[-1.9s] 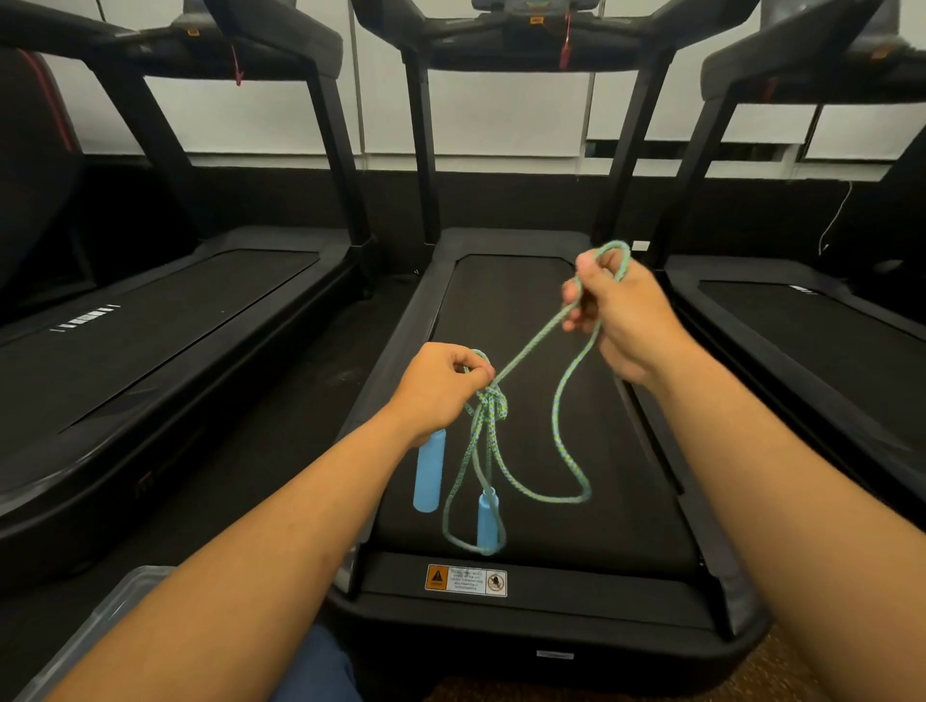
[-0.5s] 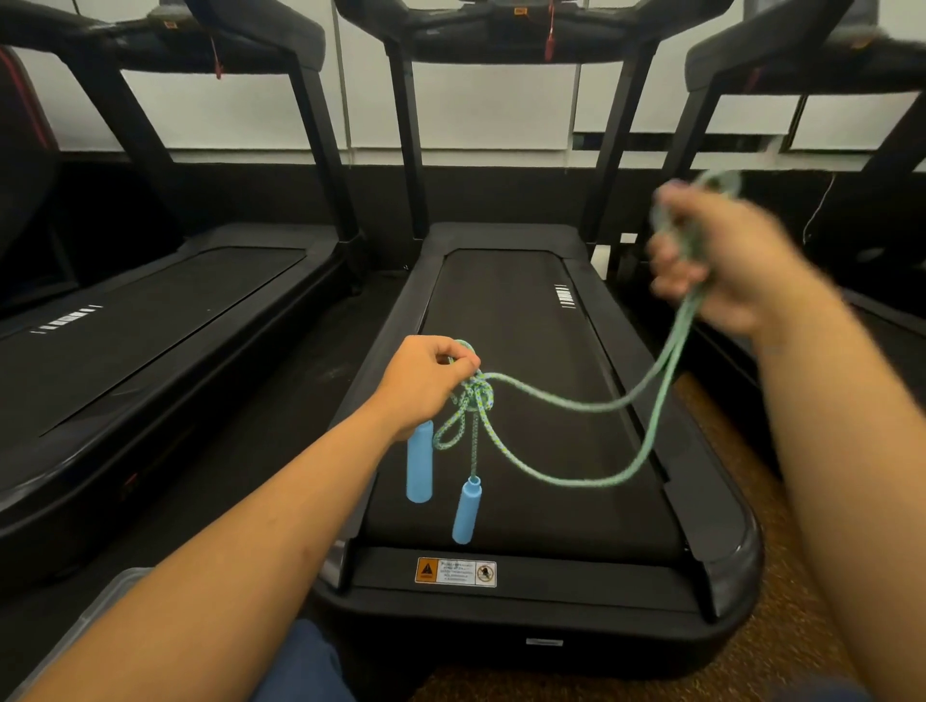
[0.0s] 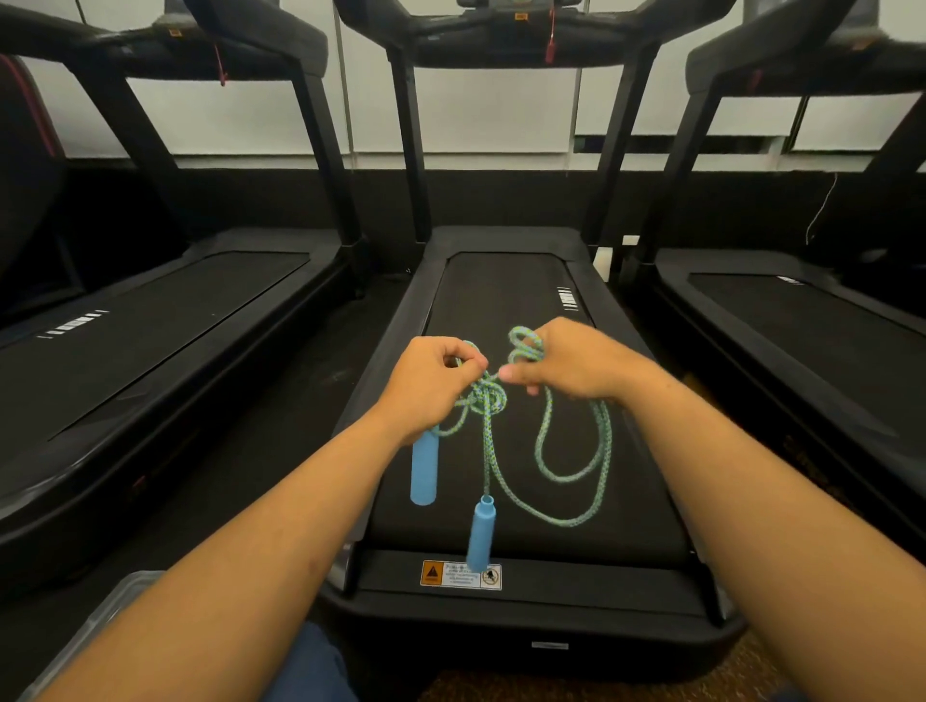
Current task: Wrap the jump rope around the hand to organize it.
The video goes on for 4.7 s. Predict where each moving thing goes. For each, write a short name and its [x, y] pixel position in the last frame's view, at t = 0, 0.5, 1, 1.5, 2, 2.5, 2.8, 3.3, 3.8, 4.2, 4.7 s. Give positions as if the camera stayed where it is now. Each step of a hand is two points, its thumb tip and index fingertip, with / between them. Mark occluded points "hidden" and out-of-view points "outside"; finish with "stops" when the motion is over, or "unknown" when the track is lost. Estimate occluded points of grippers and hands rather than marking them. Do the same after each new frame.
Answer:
green jump rope with blue handles: [489, 402] [481, 390] [489, 394] [486, 392] [504, 380] [514, 379] [484, 407] [484, 412] [502, 405] [500, 415] [490, 403]
left hand: [483, 360]/[483, 371] [463, 358]/[467, 367] [479, 340]/[482, 351] [485, 344]/[492, 352] [478, 335]/[482, 348] [470, 351]/[476, 342] [483, 366]/[502, 337] [472, 349]/[495, 333] [518, 387]/[499, 399] [495, 407]/[479, 423] [478, 406]/[469, 417]
right hand: [498, 372]/[533, 390] [645, 201]/[646, 221] [545, 402]/[550, 405] [500, 396]/[491, 382] [538, 340]/[529, 344] [542, 344]/[544, 348] [494, 369]/[484, 361] [491, 419]/[486, 414] [504, 356]/[507, 374] [525, 331]/[520, 320] [536, 299]/[520, 265]

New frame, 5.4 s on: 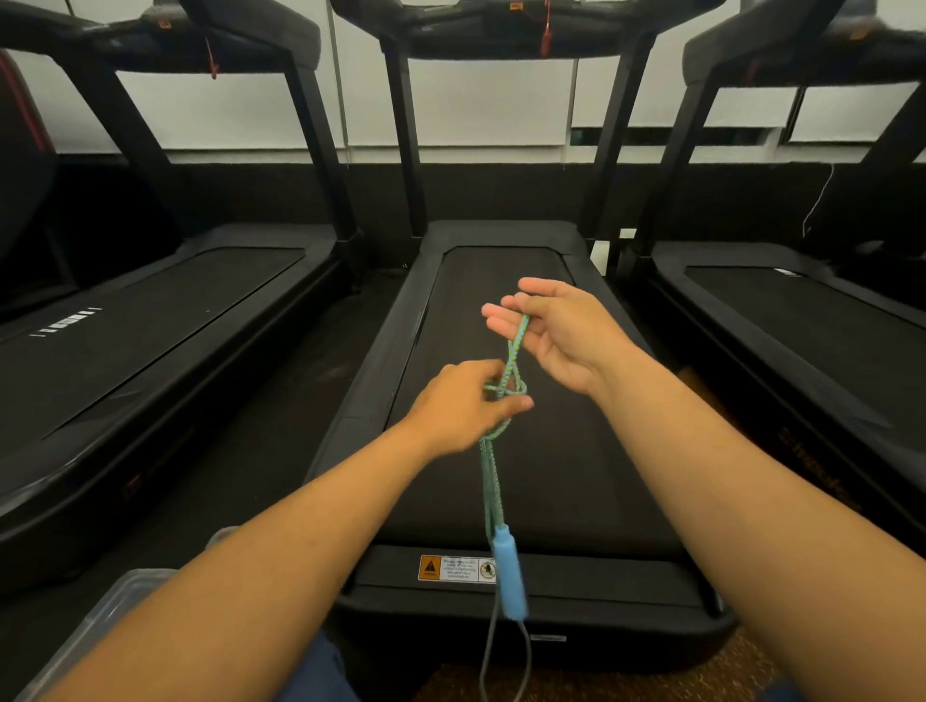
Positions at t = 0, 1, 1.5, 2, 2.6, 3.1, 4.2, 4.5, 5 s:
green jump rope with blue handles: [503, 405] [475, 393] [490, 379] [495, 399] [509, 373] [492, 386] [463, 409] [496, 397] [506, 390]
left hand: [534, 397]/[505, 401] [456, 322]/[465, 362] [450, 336]/[470, 367] [516, 365]/[488, 350] [499, 363]/[492, 392] [487, 367]/[467, 386] [457, 354]/[482, 297] [459, 400]/[502, 369] [490, 421]/[534, 406]
right hand: [514, 305]/[516, 288] [496, 374]/[483, 380] [531, 335]/[522, 343] [548, 301]/[519, 304] [539, 329]/[548, 345] [511, 341]/[516, 366] [448, 408]/[472, 438] [485, 342]/[513, 374] [518, 332]/[528, 351]

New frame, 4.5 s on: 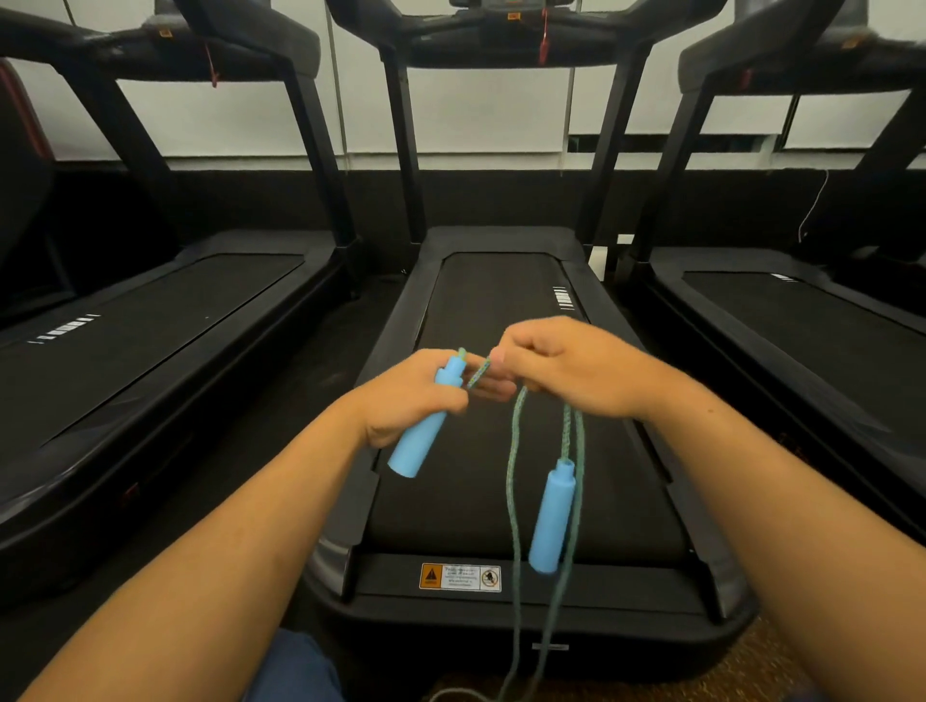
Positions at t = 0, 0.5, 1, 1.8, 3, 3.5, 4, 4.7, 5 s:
green jump rope with blue handles: [499, 405] [509, 397] [463, 396] [506, 398] [504, 392] [455, 372] [505, 391] [455, 371] [494, 398]
left hand: [462, 408]/[505, 377] [493, 429]/[537, 414] [456, 363]/[485, 315] [503, 422]/[557, 397] [487, 415]/[535, 392] [449, 359]/[471, 315] [480, 424]/[525, 405] [457, 368]/[478, 325] [475, 424]/[518, 398]
right hand: [489, 350]/[516, 381] [521, 339]/[530, 359] [462, 422]/[490, 454] [525, 356]/[524, 382] [524, 343]/[535, 372] [469, 402]/[488, 439] [523, 326]/[537, 360] [463, 415]/[481, 451] [506, 335]/[517, 370]

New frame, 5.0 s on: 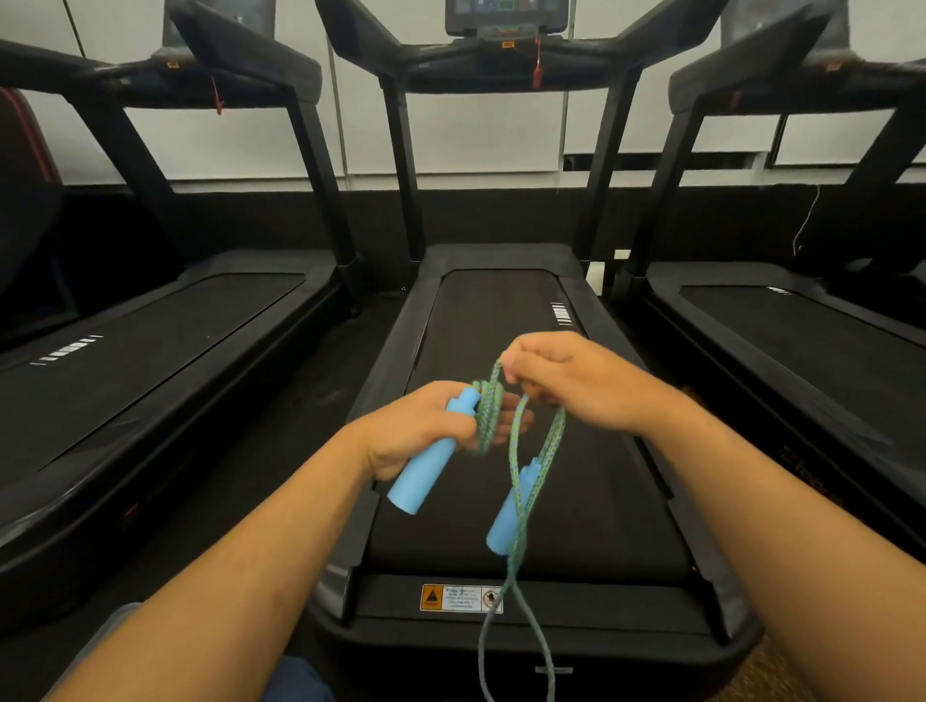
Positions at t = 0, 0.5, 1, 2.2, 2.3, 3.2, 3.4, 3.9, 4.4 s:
green jump rope with blue handles: [491, 417] [505, 414] [459, 392] [444, 384] [443, 382] [473, 374] [456, 376] [484, 420] [480, 398]
left hand: [473, 443]/[515, 417] [498, 437]/[552, 405] [460, 407]/[489, 365] [442, 387]/[466, 341] [445, 401]/[470, 357] [474, 386]/[508, 333] [459, 392]/[482, 343] [461, 446]/[488, 440] [480, 412]/[500, 412]
right hand: [501, 356]/[513, 389] [516, 392]/[513, 414] [469, 419]/[485, 450] [466, 421]/[480, 458] [480, 399]/[495, 435] [485, 403]/[490, 435] [483, 423]/[494, 449] [554, 372]/[541, 380] [529, 385]/[510, 387]

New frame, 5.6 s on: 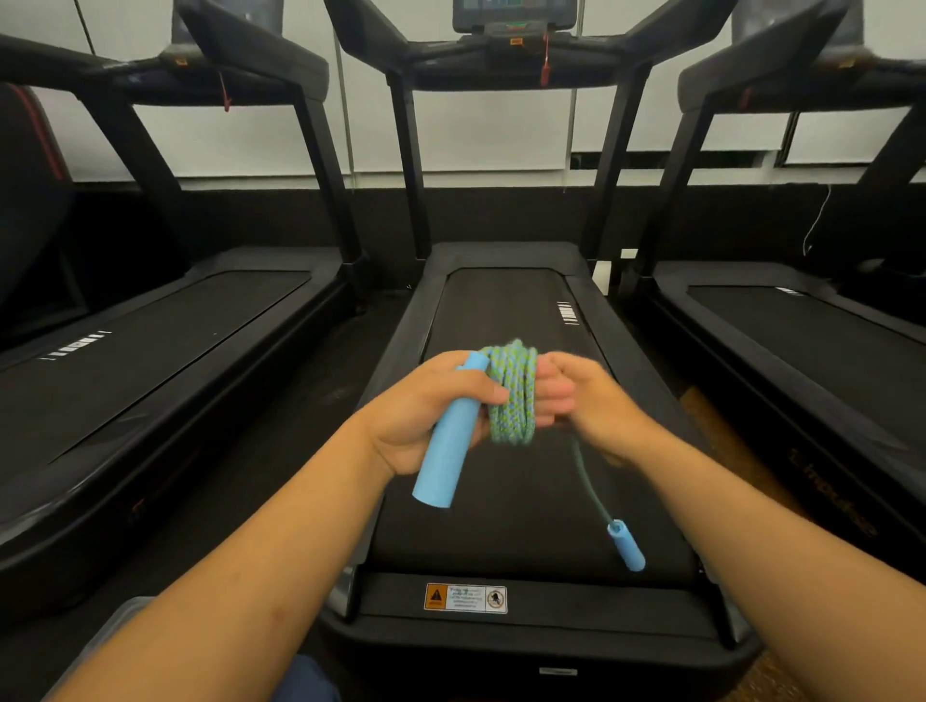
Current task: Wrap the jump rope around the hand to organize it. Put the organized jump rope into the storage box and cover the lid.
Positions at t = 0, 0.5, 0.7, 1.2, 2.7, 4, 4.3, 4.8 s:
green jump rope with blue handles: [509, 394] [461, 370] [485, 391] [508, 393] [490, 408] [421, 401] [374, 400] [282, 442]
left hand: [516, 403]/[556, 382] [466, 376]/[488, 343] [487, 417]/[506, 407] [507, 408]/[536, 386] [496, 389]/[524, 396] [461, 376]/[443, 392] [400, 382]/[396, 389] [318, 407]/[316, 424]
right hand: [534, 368]/[526, 388] [495, 416]/[504, 449] [508, 386]/[523, 416] [521, 402]/[527, 414] [498, 361]/[506, 396] [438, 382]/[419, 390] [395, 378]/[385, 390] [327, 404]/[309, 425]

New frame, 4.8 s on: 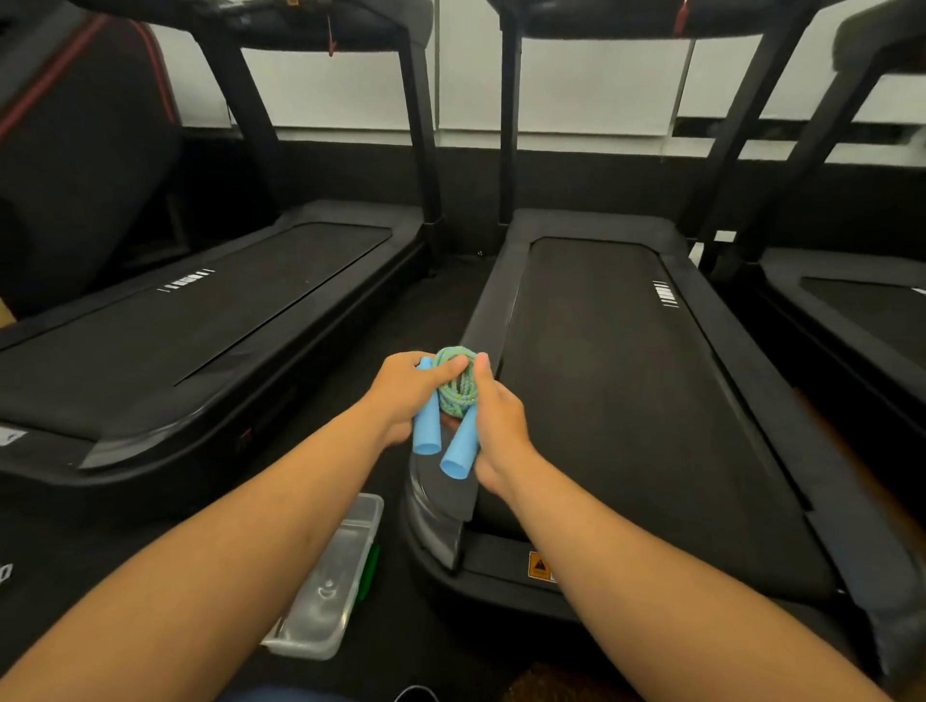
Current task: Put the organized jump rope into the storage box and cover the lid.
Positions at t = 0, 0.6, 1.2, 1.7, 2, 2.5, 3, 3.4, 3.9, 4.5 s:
green jump rope with blue handles: [454, 391] [327, 473] [325, 532] [324, 564] [323, 549] [310, 555] [311, 550] [329, 546] stops
clear plastic box lid: [259, 544] [259, 544] [259, 544] [259, 544] [259, 544] [234, 525] [248, 489] [302, 454] [328, 472] [334, 483]
left hand: [466, 361]/[454, 378] [345, 445]/[340, 462] [334, 519]/[330, 536] [324, 548]/[323, 559] [296, 525]/[299, 533] [243, 604]/[238, 603] [221, 542]/[213, 546] [242, 504]/[252, 505] [288, 534]/[298, 532] [290, 547]/[290, 533]
right hand: [477, 358]/[451, 378] [358, 450]/[334, 467] [347, 526]/[338, 537] [336, 541]/[335, 552] [350, 527]/[343, 538] [323, 545]/[313, 560] [308, 535]/[298, 546] [326, 516]/[317, 526] [361, 525]/[357, 530] [364, 557]/[375, 539]

